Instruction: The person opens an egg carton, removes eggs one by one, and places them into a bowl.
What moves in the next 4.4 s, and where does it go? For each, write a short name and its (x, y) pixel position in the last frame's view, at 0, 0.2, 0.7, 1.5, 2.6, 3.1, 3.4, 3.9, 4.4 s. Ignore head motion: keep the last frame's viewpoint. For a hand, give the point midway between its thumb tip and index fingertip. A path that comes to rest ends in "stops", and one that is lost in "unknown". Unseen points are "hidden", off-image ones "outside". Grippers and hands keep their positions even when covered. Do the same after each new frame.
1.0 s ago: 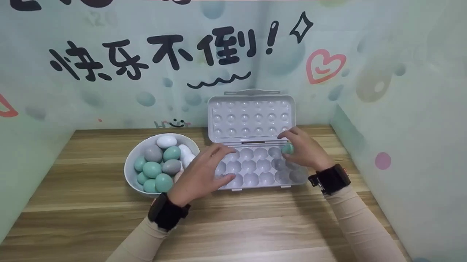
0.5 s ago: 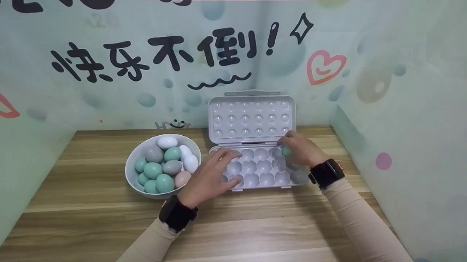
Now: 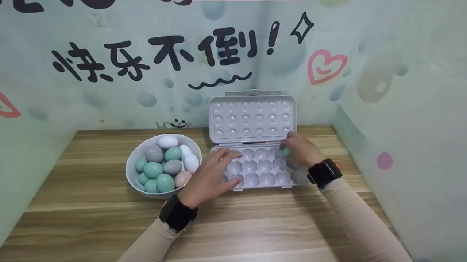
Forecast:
mint green egg: (287, 151) (287, 152) (284, 147) (245, 162) (211, 152) (169, 151) (148, 163) (141, 178) (139, 177)
left hand: (240, 162) (240, 163) (239, 162) (240, 160) (213, 147) (172, 146) (154, 160) (145, 175) (143, 174)
right hand: (282, 150) (285, 151) (281, 144) (245, 156) (246, 156) (248, 154) stops

